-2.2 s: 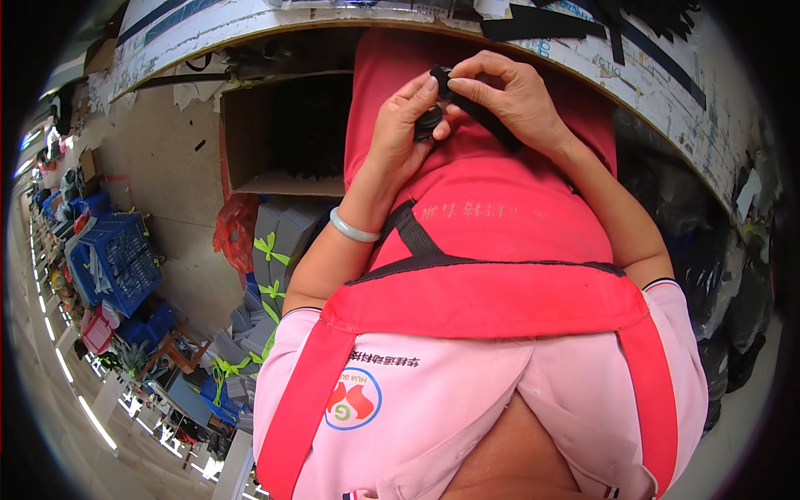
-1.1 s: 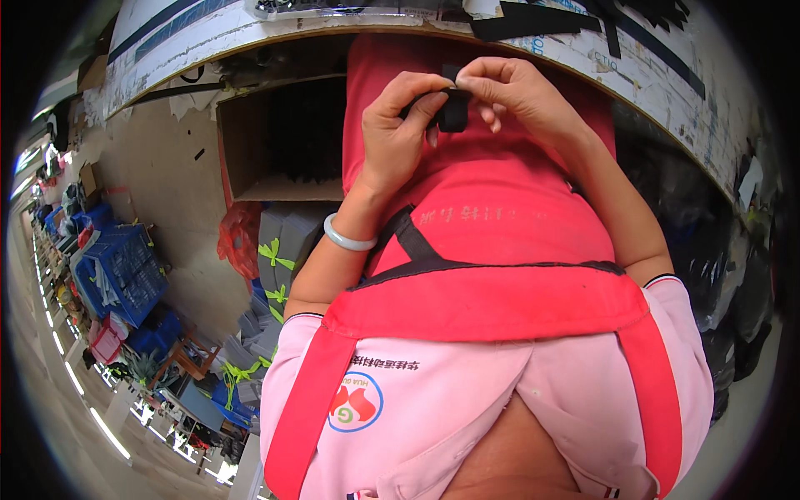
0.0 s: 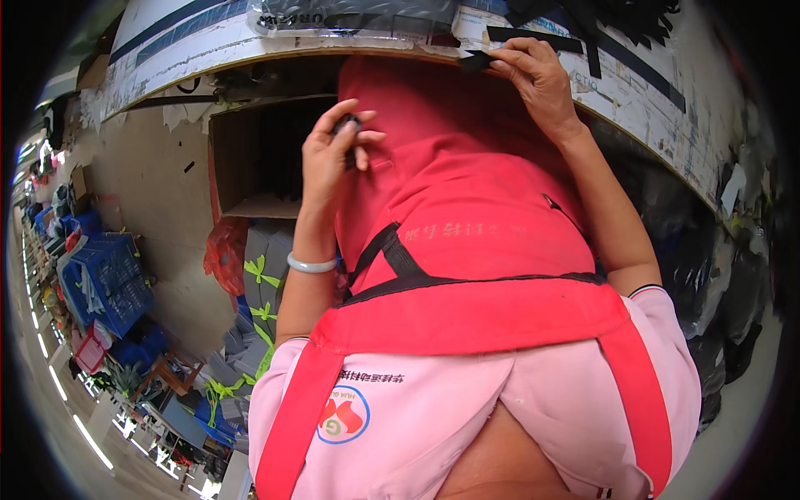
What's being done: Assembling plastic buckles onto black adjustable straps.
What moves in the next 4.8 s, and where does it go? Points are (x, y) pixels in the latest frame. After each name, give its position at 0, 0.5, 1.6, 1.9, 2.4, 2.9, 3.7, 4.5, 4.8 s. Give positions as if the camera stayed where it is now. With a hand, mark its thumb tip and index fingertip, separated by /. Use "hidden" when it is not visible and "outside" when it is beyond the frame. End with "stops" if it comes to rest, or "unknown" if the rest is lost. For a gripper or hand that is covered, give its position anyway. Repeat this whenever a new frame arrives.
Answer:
black webbing strap: (478, 61) (474, 148) (443, 115) (440, 118) (445, 131) (420, 133) hidden hidden hidden
black webbing strap: (550, 46) (550, 46) (550, 46) (550, 46) (550, 46) (550, 46) (459, 146) (468, 137) (466, 146)
black plastic buckle: (346, 126) (409, 98) (427, 91) (426, 92) (441, 116) (403, 145) hidden hidden hidden
black plastic buckle: hidden hidden hidden hidden hidden hidden (402, 117) (411, 111) (419, 106)
left hand: (349, 123)/(353, 104) (419, 108)/(425, 110) (416, 102)/(431, 104) (419, 99)/(423, 92) (435, 127)/(440, 115) (389, 146)/(397, 137) (413, 122)/(414, 109) (416, 116)/(418, 106) (422, 115)/(421, 102)
right hand: (500, 66)/(495, 51) (450, 111)/(447, 115) (446, 106)/(444, 98) (452, 121)/(464, 132) (454, 101)/(450, 109) (451, 98)/(454, 88) (443, 120)/(441, 127) (442, 104)/(439, 110) (439, 114)/(442, 128)

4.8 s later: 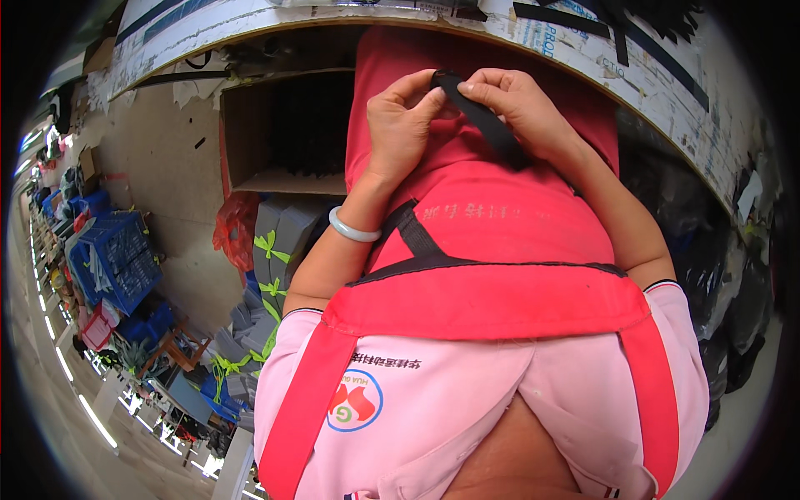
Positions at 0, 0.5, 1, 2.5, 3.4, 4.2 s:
black webbing strap: (489, 122) (498, 115) (499, 112) (461, 107) (405, 105) hidden
black plastic buckle: (441, 80) (443, 70) (448, 75) (457, 86) (397, 122) hidden
left hand: (444, 89)/(443, 76) (442, 85)/(438, 75) (445, 90)/(441, 78) (448, 95)/(450, 81) (388, 129)/(392, 114) outside
right hand: (463, 88)/(465, 103) (470, 69)/(463, 80) (467, 68)/(466, 75) (479, 69)/(469, 75) (463, 78)/(459, 77) (506, 27)/(504, 24)

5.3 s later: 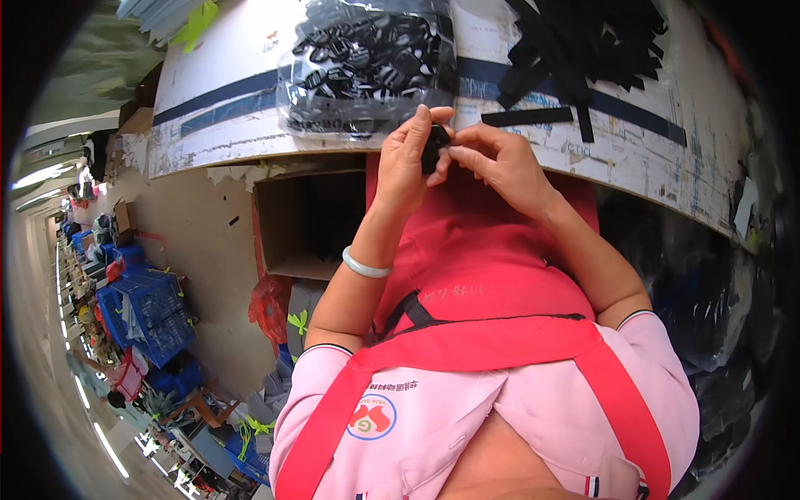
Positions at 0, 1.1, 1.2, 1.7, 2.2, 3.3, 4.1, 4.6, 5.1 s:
black webbing strap: (528, 117) (528, 141) (496, 150) (487, 205) (503, 200) (471, 189) (470, 189) hidden hidden
handful of black plastic buckles: (434, 145) (437, 197) (435, 203) (433, 194) (433, 193) hidden hidden (316, 240) (393, 209)
black plastic buckle: hidden (457, 164) (455, 163) (459, 168) (461, 173) (460, 170) (468, 206) hidden hidden
bunch of black straps: (562, 50) (562, 50) (562, 50) (562, 50) (562, 50) (562, 50) (562, 50) (562, 50) (548, 74)
left hand: (416, 105)/(446, 112) (450, 168)/(457, 177) (453, 172)/(456, 178) (458, 181)/(456, 171) (457, 187)/(455, 177) (456, 179)/(457, 172) (464, 213)/(468, 205) (313, 216)/(316, 205) (397, 188)/(400, 176)
right hand: (462, 149)/(457, 144) (499, 162)/(500, 143) (497, 158)/(497, 152) (474, 169)/(473, 181) (475, 169)/(475, 179) (475, 184)/(481, 190) (477, 169)/(478, 169) (577, 72)/(581, 61) (513, 117)/(513, 104)

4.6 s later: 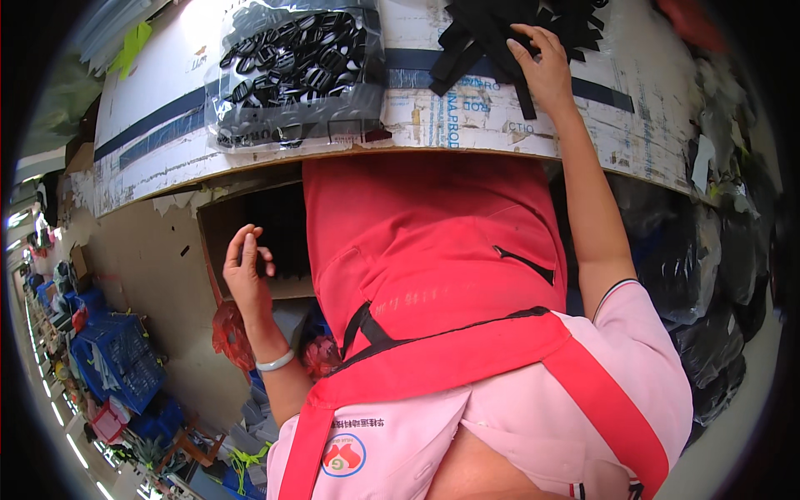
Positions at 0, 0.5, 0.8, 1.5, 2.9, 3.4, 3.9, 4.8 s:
black webbing strap: hidden hidden hidden (398, 174) (410, 158) (414, 212) (412, 213) (391, 163)
handful of black plastic buckles: (259, 260) (331, 215) (342, 221) (347, 214) hidden hidden hidden (367, 219)
bunch of black straps: (488, 40) (474, 52) (458, 63) (419, 94) stops
left hand: (251, 235)/(254, 224) (332, 193)/(334, 181) (342, 195)/(348, 189) (342, 191)/(350, 182) (374, 187)/(378, 183) (381, 192)/(376, 182) (378, 194)/(374, 184) (369, 180)/(382, 179)
right hand: (508, 48)/(512, 36) (444, 102)/(442, 88) (472, 68)/(474, 52) (472, 74)/(470, 62) (403, 163)/(394, 167) (396, 180)/(402, 195) (394, 178)/(396, 193) (398, 181)/(396, 171)

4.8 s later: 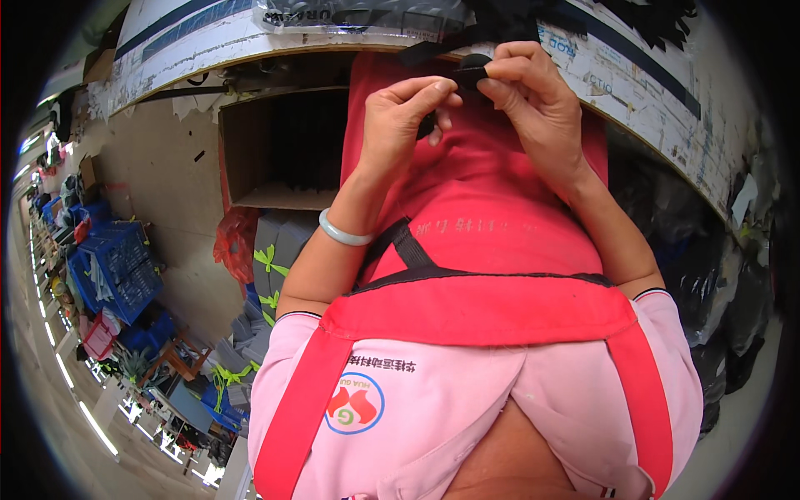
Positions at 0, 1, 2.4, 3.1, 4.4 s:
black webbing strap: (470, 71) (458, 114) hidden hidden hidden
black webbing strap: (428, 50) (428, 50) (428, 50) (518, 42) (482, 129)
handful of black plastic buckles: (426, 125) hidden (367, 115) hidden (413, 113)
black plastic buckle: hidden hidden hidden (425, 106) (448, 90)
left hand: (440, 83)/(452, 87) (446, 94)/(450, 85) (370, 78)/(381, 80) (420, 101)/(428, 80) (446, 105)/(443, 95)
right hand: (478, 89)/(478, 78) (463, 111)/(471, 125) (447, 121)/(444, 117) (523, 30)/(523, 14) (469, 92)/(471, 104)

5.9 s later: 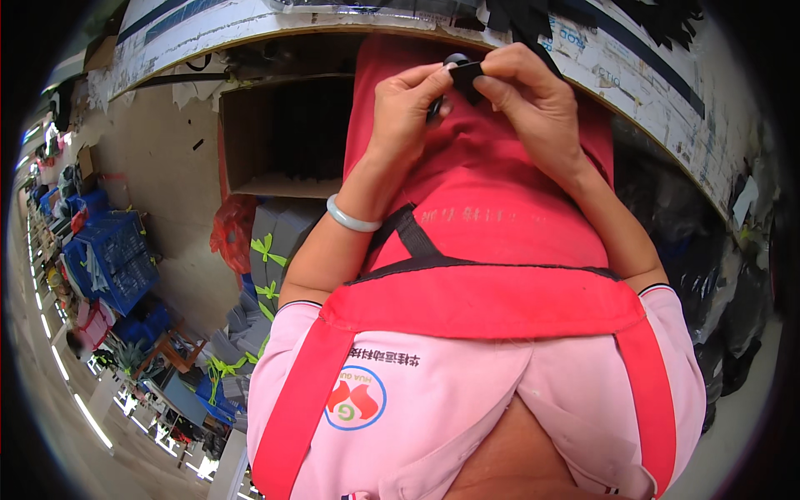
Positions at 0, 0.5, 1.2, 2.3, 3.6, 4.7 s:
black webbing strap: (466, 77) (463, 87) (462, 107) hidden hidden hidden
black webbing strap: hidden hidden hidden (527, 46) (481, 119) (474, 116)
handful of black plastic buckles: (434, 110) hidden hidden (274, 142) hidden hidden
black plastic buckle: (456, 61) (454, 65) (459, 81) hidden hidden hidden
black plastic buckle: hidden hidden hidden hidden (427, 94) (440, 106)
left hand: (447, 70)/(457, 75) (450, 76)/(447, 63) (454, 99)/(456, 84) (266, 128)/(269, 115) (415, 96)/(435, 81) (435, 94)/(449, 87)
right hand: (480, 81)/(480, 75) (471, 86)/(478, 103) (481, 80)/(475, 89) (506, 21)/(516, 10) (456, 96)/(462, 114) (452, 82)/(439, 83)

